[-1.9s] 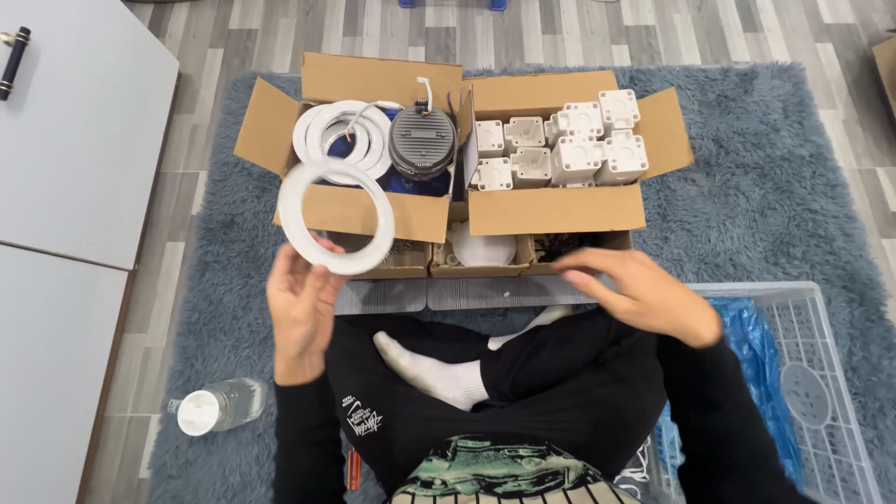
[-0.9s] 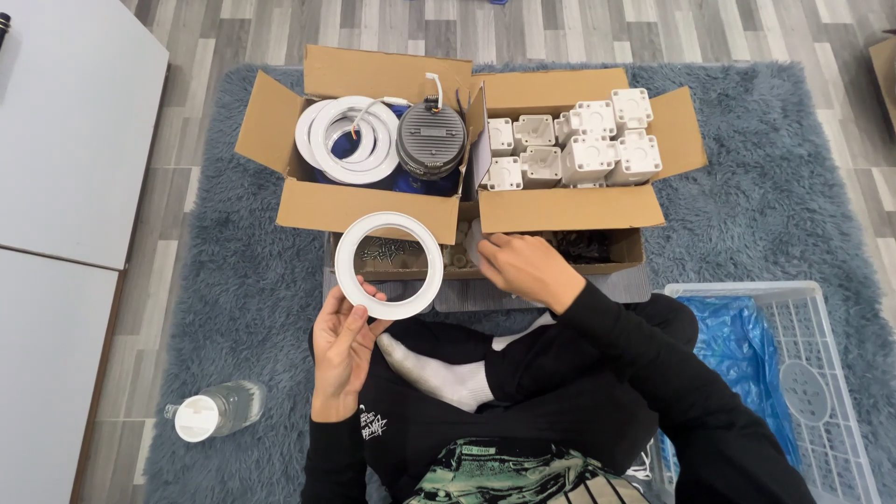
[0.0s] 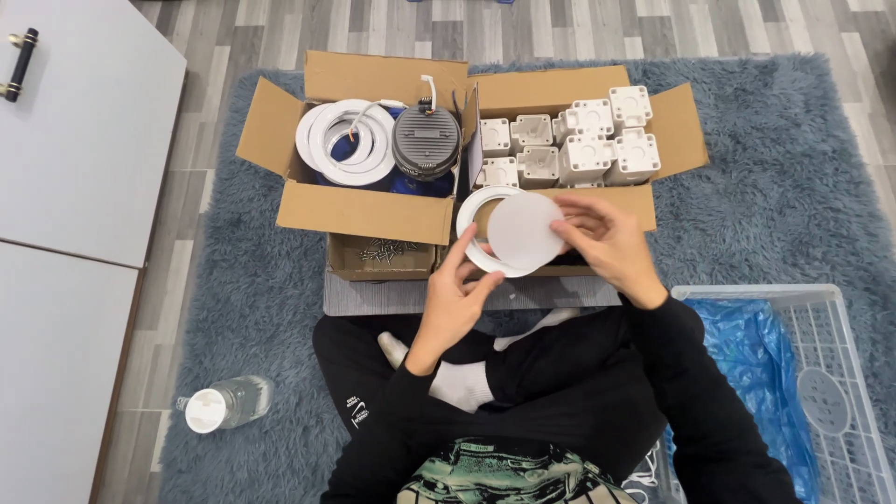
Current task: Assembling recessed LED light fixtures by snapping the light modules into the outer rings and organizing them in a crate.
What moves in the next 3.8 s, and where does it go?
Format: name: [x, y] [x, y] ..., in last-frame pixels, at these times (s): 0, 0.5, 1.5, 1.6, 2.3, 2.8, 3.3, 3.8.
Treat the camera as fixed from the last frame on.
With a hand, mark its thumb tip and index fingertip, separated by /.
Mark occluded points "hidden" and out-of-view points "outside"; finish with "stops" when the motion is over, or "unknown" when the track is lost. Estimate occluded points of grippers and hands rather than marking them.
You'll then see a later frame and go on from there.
frosted diffuser disc: [525, 230] [516, 230] [513, 222] [513, 225] [511, 223] [511, 215] stops
gray ribbed LED module with cable: [426, 139] [426, 139] [426, 139] [426, 139] [428, 131] [432, 223] [510, 274] [524, 239]
left hand: [500, 275]/[471, 225] [513, 279]/[473, 228] [502, 267]/[469, 224] [461, 220]/[439, 210] [447, 166]/[416, 97] [456, 270]/[423, 174] [493, 321]/[517, 229] [498, 280]/[492, 214]
right hand: [550, 226]/[555, 193] [543, 227]/[545, 201] [520, 245]/[518, 227] [522, 248]/[519, 229] [517, 266]/[518, 238] [533, 259]/[534, 230] [538, 272]/[542, 236] [557, 242]/[556, 213]

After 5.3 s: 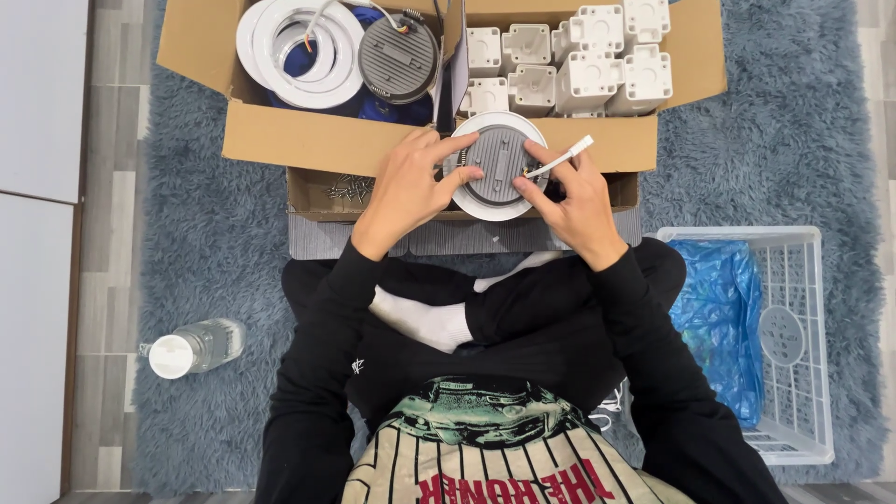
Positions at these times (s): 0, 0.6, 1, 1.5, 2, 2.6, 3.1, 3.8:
white outer ring: [496, 167] [496, 167] [507, 177] [517, 179] [532, 300] [517, 336] [519, 339] [527, 346]
gray ribbed LED module with cable: [497, 164] [497, 167] [502, 174] [507, 174] [498, 287] [490, 328] [492, 332] [499, 332]
left hand: [478, 172]/[476, 141] [482, 176]/[488, 143] [500, 219]/[510, 138] [506, 220]/[526, 139] [516, 332]/[528, 249] [499, 374]/[509, 297] [506, 369]/[508, 290] [510, 356]/[496, 287]
right hand: [513, 183]/[524, 144] [510, 188]/[522, 146] [508, 191]/[522, 149] [510, 194]/[529, 148] [496, 345]/[544, 224] [504, 404]/[521, 279] [505, 404]/[523, 278] [520, 367]/[515, 261]

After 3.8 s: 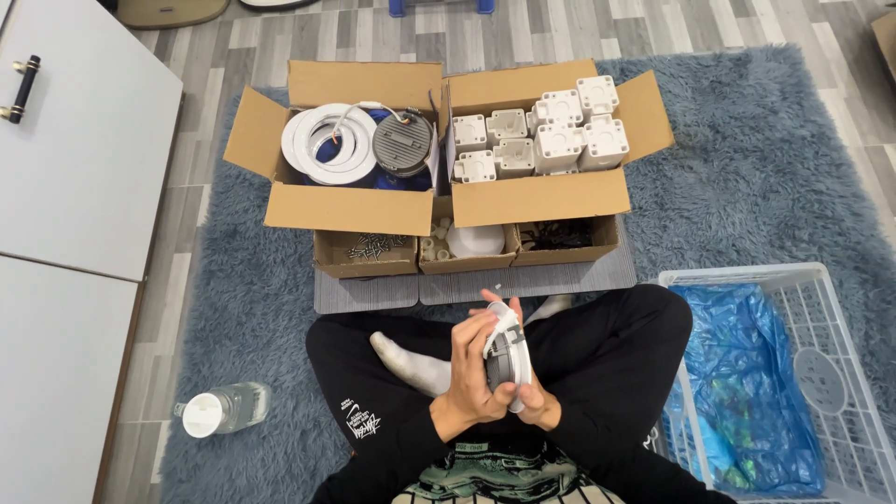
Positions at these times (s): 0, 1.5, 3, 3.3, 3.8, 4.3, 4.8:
white outer ring: [517, 358] [596, 342] [747, 323] [745, 320] [731, 302] stops
frosted diffuser disc: hidden [596, 344] [747, 321] [744, 320] [731, 302] stops
white outer ring: [335, 143] [335, 143] [335, 143] [335, 143] [333, 139] [316, 126] [378, 206]
frosted diffuser disc: [476, 239] [476, 239] [476, 239] [476, 239] [476, 239] [493, 226] [510, 212]
left hand: [513, 385]/[497, 323] [516, 364]/[535, 336] [459, 356]/[461, 341] [407, 251]/[404, 233] [362, 168]/[351, 154] [315, 154]/[317, 148] [350, 233]/[357, 212]
right hand: [519, 390]/[511, 297] [624, 342]/[624, 313] [750, 339]/[774, 354] [754, 301]/[781, 302] [518, 249]/[507, 234] [425, 246]/[443, 238] [433, 239]/[461, 233]

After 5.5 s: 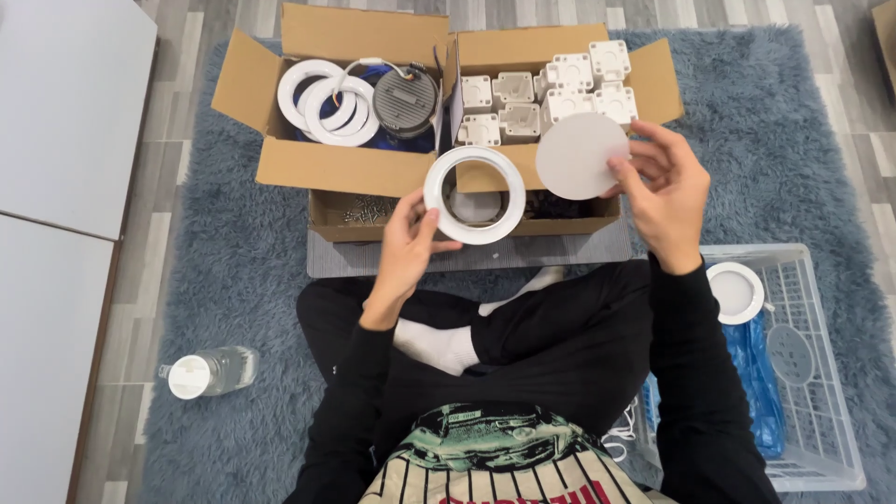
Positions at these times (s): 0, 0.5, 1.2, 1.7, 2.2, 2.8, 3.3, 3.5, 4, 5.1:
white outer ring: [475, 195] [494, 194] [485, 186] stops
frosted diffuser disc: [582, 155] [498, 185] [486, 186] [489, 184] [484, 184] [488, 182] [491, 168] [491, 168] [491, 168] hidden
gray ribbed LED module with cable: [405, 99] [405, 99] [405, 99] [405, 99] [405, 99] [397, 91] [452, 200] [481, 237] [501, 206] [483, 186]
left hand: [436, 210]/[434, 189] [491, 238]/[449, 191] [487, 233]/[458, 196] [483, 237]/[464, 203] [408, 136]/[380, 89] [421, 124]/[377, 58] [477, 250]/[453, 161] [487, 283]/[491, 197] [491, 257]/[461, 181] [475, 194]/[465, 165]
right hand: [613, 158]/[635, 123] [524, 180]/[529, 154] [504, 186]/[512, 165] [492, 202]/[497, 182] [495, 202]/[498, 183] [493, 218]/[497, 196] [520, 214]/[517, 182] [508, 236]/[510, 192] [526, 211]/[536, 193] [503, 188]/[511, 162]

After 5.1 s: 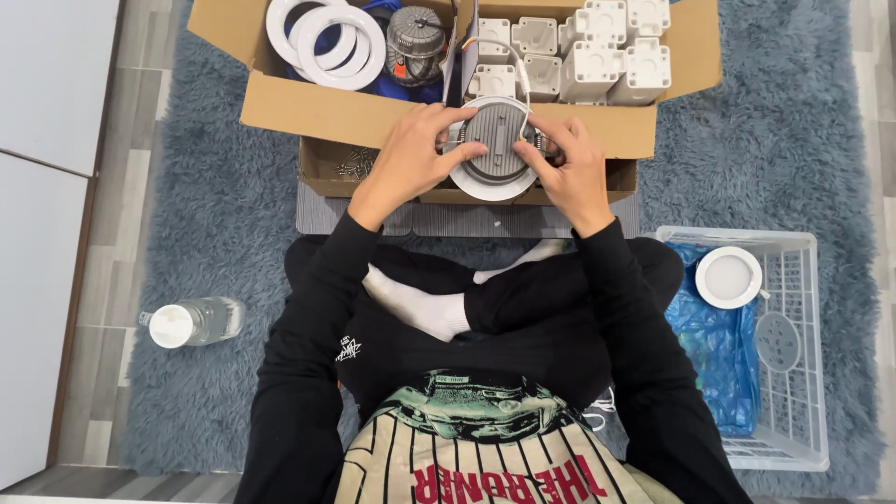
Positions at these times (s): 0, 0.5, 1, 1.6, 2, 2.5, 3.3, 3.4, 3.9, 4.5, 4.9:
white outer ring: [494, 148] [494, 148] [494, 148] [512, 151] [530, 150] [547, 274] [540, 300] [538, 299] [521, 325] [706, 274] [745, 275]
frosted diffuser disc: hidden hidden hidden hidden hidden hidden hidden hidden [526, 326] [707, 276] [745, 275]
gray ribbed LED module with cable: [494, 143] [493, 144] [494, 143] [503, 152] [505, 147] [512, 268] [512, 303] [510, 300] [491, 317] [648, 286] [709, 274]
left hand: [484, 151]/[475, 116] [480, 153]/[473, 116] [482, 154]/[474, 120] [504, 194]/[514, 122] [505, 191]/[510, 119] [520, 313]/[522, 225] [519, 339]/[522, 265] [517, 337]/[521, 268] [502, 363]/[510, 277] [474, 311]/[475, 274] [421, 288]/[421, 265]
right hand: [516, 146]/[528, 116] [512, 149]/[524, 120] [511, 151]/[526, 124] [508, 154]/[523, 131] [519, 158]/[543, 125] [507, 333]/[548, 201] [533, 355]/[512, 227] [533, 345]/[508, 229] [533, 284]/[507, 267] [727, 266]/[721, 254] [753, 293]/[759, 284]

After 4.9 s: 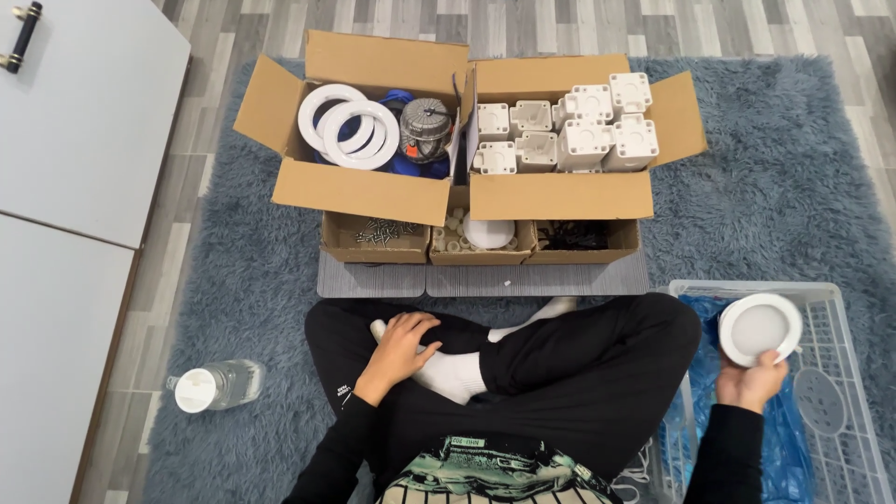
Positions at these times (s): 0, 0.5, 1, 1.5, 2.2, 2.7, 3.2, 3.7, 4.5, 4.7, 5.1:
white outer ring: [760, 329] [701, 324] [698, 330] stops
frosted diffuser disc: [760, 329] [704, 323] [701, 330] [693, 329] stops
smaller white outer ring: [360, 134] [360, 134] [360, 134] [360, 134] [350, 133] [334, 131] [386, 188] [457, 206] [491, 215] stops
smaller frosted diffuser disc: [490, 231] [490, 231] [490, 231] [490, 231] [490, 231] [467, 222] [500, 217] [542, 210] [492, 211] stops
left hand: [437, 345]/[437, 323] [439, 345]/[440, 328] [445, 342]/[448, 323] [374, 154]/[359, 123] [375, 157]/[366, 154] [336, 129]/[328, 130] [344, 173]/[363, 176] [444, 214]/[427, 187] [496, 241]/[462, 200] stops
right hand: [775, 349]/[781, 339] [706, 347]/[711, 334] [702, 348]/[696, 352] [712, 322]/[733, 308] [482, 268]/[480, 246] [438, 245]/[461, 244] [474, 235]/[469, 227] [566, 212]/[569, 190] [512, 204]/[511, 181] [509, 207]/[507, 188] [500, 209]/[497, 192]

